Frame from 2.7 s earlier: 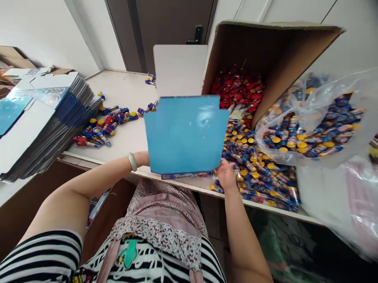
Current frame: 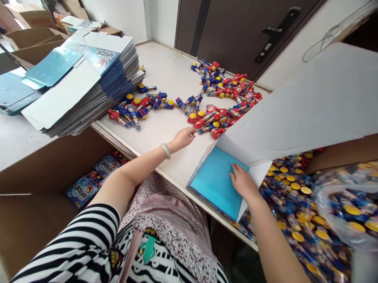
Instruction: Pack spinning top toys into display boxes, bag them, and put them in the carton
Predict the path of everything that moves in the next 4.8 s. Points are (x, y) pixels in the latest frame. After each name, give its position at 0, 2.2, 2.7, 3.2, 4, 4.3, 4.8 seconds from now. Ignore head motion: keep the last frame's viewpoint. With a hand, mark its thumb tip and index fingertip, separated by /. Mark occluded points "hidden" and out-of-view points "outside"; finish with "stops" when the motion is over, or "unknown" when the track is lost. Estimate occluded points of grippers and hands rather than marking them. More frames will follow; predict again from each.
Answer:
blue spinning top toy: hidden hidden hidden (192, 129) (202, 132) (240, 148) (247, 163)
left hand: (195, 138)/(198, 135) (246, 118)/(244, 108) (217, 126)/(224, 122) (195, 128)/(201, 124) (198, 133)/(198, 125) (229, 150)/(230, 134) (183, 141)/(183, 138)

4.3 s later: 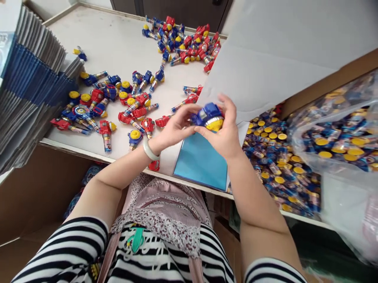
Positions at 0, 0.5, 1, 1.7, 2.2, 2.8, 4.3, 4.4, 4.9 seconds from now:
blue spinning top toy: (209, 118) (224, 129) (221, 130) (217, 130) stops
red spinning top toy: (164, 121) (164, 121) (165, 119) (170, 131) (225, 132) (202, 142) (194, 137) stops
red spinning top toy: (154, 164) (154, 164) (154, 164) (154, 164) (154, 164) (153, 158) (201, 157) (203, 154) (191, 154)
red spinning top toy: (148, 127) (148, 127) (148, 127) (148, 127) (148, 127) (148, 127) (160, 130) (161, 130) (169, 139)
left hand: (196, 125)/(195, 106) (156, 128)/(155, 125) (164, 123)/(162, 118) (162, 127)/(166, 125) (162, 149)/(162, 140) (156, 167)/(159, 153) (149, 141)/(150, 135) (148, 144)/(152, 138) (155, 161)/(158, 148)
right hand: (199, 129)/(218, 98) (214, 133)/(225, 118) (190, 136)/(193, 113) (181, 126)/(180, 117) (202, 141)/(229, 116) (196, 143)/(206, 130) (193, 160)/(207, 146) (194, 159)/(208, 145) (187, 164)/(198, 144)

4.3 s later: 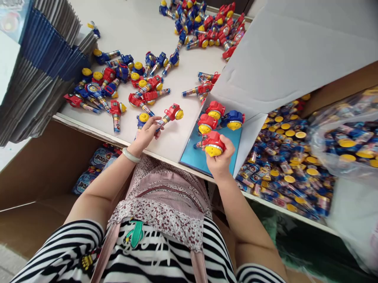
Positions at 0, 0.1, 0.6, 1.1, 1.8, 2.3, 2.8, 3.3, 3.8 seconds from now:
red spinning top toy: (213, 145) (215, 142) (203, 141) stops
red spinning top toy: (172, 114) (174, 113) (183, 121) (217, 161) (203, 163) (195, 159) (198, 160) stops
blue spinning top toy: (142, 120) (142, 120) (142, 120) (142, 121) (164, 126) (173, 129) (268, 131) (234, 136) (239, 131)
red spinning top toy: (137, 101) (137, 101) (137, 101) (137, 101) (137, 101) (137, 101) (137, 101) (141, 102) (142, 110)
left hand: (160, 124)/(161, 118) (159, 127)/(163, 121) (166, 142)/(170, 131) (144, 132)/(140, 125) (159, 142)/(154, 133) (162, 144)/(162, 136) (169, 104)/(165, 97) (159, 116)/(155, 117) (149, 129)/(152, 128)
right hand: (203, 148)/(221, 134) (205, 147)/(222, 133) (197, 151)/(212, 130) (206, 162)/(227, 154) (201, 164)/(208, 157) (194, 168)/(200, 148) (249, 134)/(279, 116) (230, 141)/(239, 127) (228, 138)/(246, 124)

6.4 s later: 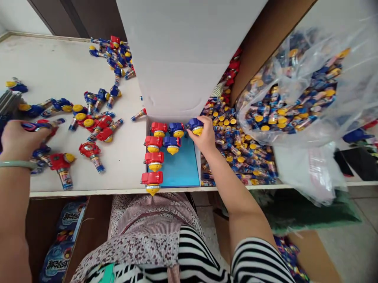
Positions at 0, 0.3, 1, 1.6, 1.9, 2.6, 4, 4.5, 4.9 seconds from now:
blue spinning top toy: (196, 126) (193, 125) (191, 128) (193, 127) (188, 130) (188, 126) stops
blue spinning top toy: (38, 127) (46, 107) (150, 126) (157, 131) (159, 127) (197, 146) (190, 140) stops
blue spinning top toy: hidden hidden hidden hidden hidden hidden (56, 101) (128, 133) (193, 161)
left hand: (59, 131)/(40, 131) (53, 114)/(29, 89) (154, 143)/(155, 109) (162, 144)/(164, 115) (163, 138)/(164, 112) (140, 117)/(134, 111) (63, 117)/(61, 118) (55, 126)/(44, 130) unknown
right hand: (190, 130)/(197, 118) (187, 130)/(193, 117) (189, 134)/(189, 117) (189, 133)/(190, 116) (186, 138)/(186, 122) (189, 151)/(201, 140) (163, 149)/(163, 135) unknown

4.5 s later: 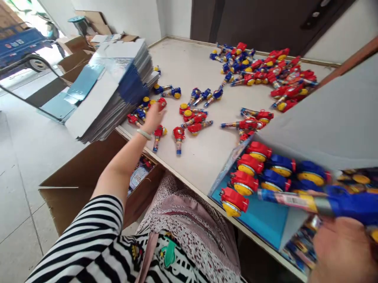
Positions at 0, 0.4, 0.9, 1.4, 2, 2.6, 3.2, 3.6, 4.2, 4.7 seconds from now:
blue spinning top toy: (226, 143) (300, 225) (264, 202) (273, 208) stops
blue spinning top toy: hidden hidden (207, 137) outside (275, 234) (255, 221) stops
red spinning top toy: (179, 136) (179, 136) (179, 136) (179, 136) (187, 141) (344, 244) (305, 229) (290, 222) (310, 235) (310, 235)
red spinning top toy: (158, 134) (158, 134) (158, 134) (158, 134) (158, 134) (158, 134) (158, 134) (191, 160) outside (290, 251)

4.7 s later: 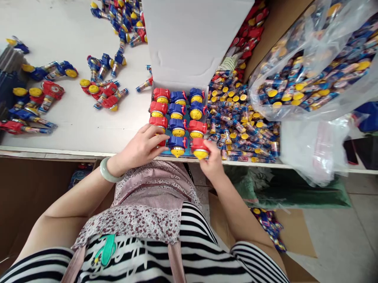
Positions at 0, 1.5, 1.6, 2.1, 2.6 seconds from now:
blue display box with white-lined lid: (179, 102) (182, 115) (181, 117) (183, 116) (184, 113)
left hand: (169, 147)/(172, 139) (156, 104)/(150, 84) (155, 109)/(150, 90) (155, 124)/(152, 97) (153, 133)/(151, 110)
right hand: (199, 154)/(203, 141) (210, 120)/(212, 92) (210, 123)/(210, 98) (209, 128)/(208, 107) (206, 133)/(204, 119)

